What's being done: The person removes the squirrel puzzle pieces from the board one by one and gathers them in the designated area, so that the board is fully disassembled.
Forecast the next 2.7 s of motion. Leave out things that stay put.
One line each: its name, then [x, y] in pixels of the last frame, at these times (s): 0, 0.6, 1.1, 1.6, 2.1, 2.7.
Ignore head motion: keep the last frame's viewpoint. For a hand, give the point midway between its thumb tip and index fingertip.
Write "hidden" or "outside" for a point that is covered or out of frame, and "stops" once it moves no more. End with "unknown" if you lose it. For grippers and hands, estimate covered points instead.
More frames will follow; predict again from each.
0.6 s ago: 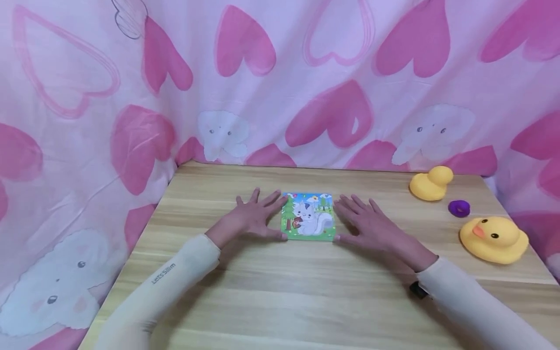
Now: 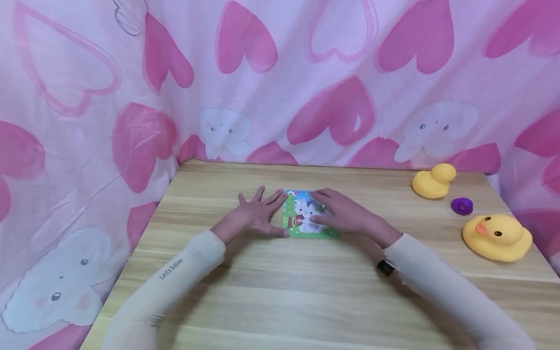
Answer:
right hand: [311, 208] [294, 205] [295, 205] [295, 205] [295, 202] [297, 200]

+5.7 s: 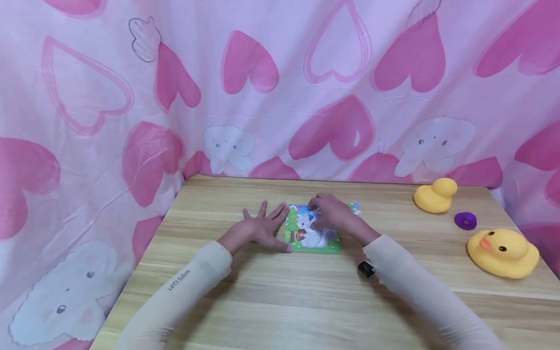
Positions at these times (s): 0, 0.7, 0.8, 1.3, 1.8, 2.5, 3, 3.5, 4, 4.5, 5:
puzzle piece with blue sky and squirrel ear: [310, 213] [311, 213] [312, 213] [312, 210] [314, 208] [362, 205] [370, 208] [369, 209] [370, 209] stops
right hand: [310, 219] [311, 218] [311, 217] [312, 215] [315, 212] [363, 208] [375, 209] [375, 210] [356, 202] [331, 214] [326, 218]

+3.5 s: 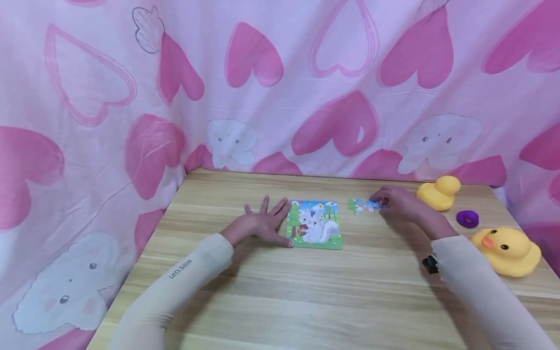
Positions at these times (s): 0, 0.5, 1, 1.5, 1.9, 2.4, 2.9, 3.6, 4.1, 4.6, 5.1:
puzzle piece with sun and small trees: [330, 211] [330, 211] [330, 211] [330, 210] [331, 210] [330, 210] [329, 208] [345, 200] [378, 202] [395, 208] [394, 207]
right hand: [378, 207] [358, 199] [334, 210] [328, 214] [329, 214] [329, 213] [328, 212] [347, 202] [381, 202] [398, 211] [396, 206]

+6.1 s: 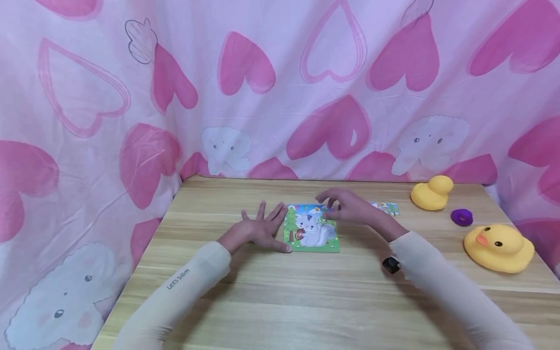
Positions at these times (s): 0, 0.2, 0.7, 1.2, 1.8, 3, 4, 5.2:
puzzle piece with tree and squirrel cheek: [297, 227] [297, 227] [296, 227] [296, 227] [296, 225] [307, 220] [355, 221] [355, 223]
right hand: [321, 209] [309, 215] [295, 233] [295, 232] [295, 229] [306, 222] [355, 223] [356, 227]

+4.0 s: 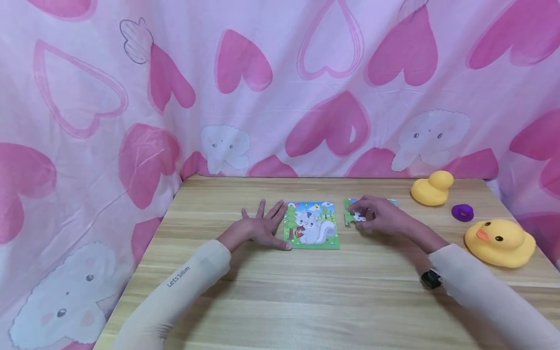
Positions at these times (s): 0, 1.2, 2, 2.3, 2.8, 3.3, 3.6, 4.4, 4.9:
puzzle piece with white squirrel face: [312, 226] [312, 226] [312, 226] [312, 226] [312, 226] [311, 224] [311, 223] [313, 220] [346, 215]
right hand: [354, 220] [355, 224] [337, 220] [320, 226] [310, 228] [311, 222] [312, 223] [315, 217] [350, 215]

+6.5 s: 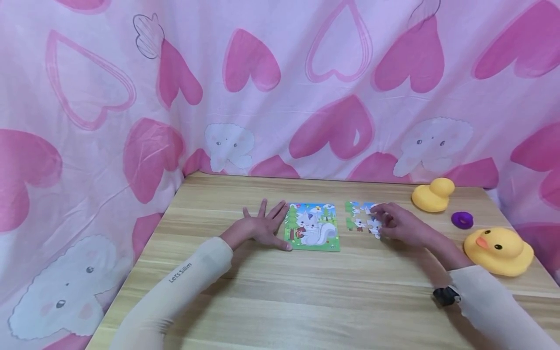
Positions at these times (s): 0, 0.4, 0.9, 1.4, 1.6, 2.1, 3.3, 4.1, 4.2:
puzzle piece with white squirrel tail: [329, 227] [329, 227] [329, 227] [328, 226] [328, 224] [328, 219] [341, 214] [393, 220] [394, 223]
right hand: [376, 223] [353, 222] [328, 227] [325, 229] [325, 228] [324, 227] [344, 215] [393, 223] [395, 227]

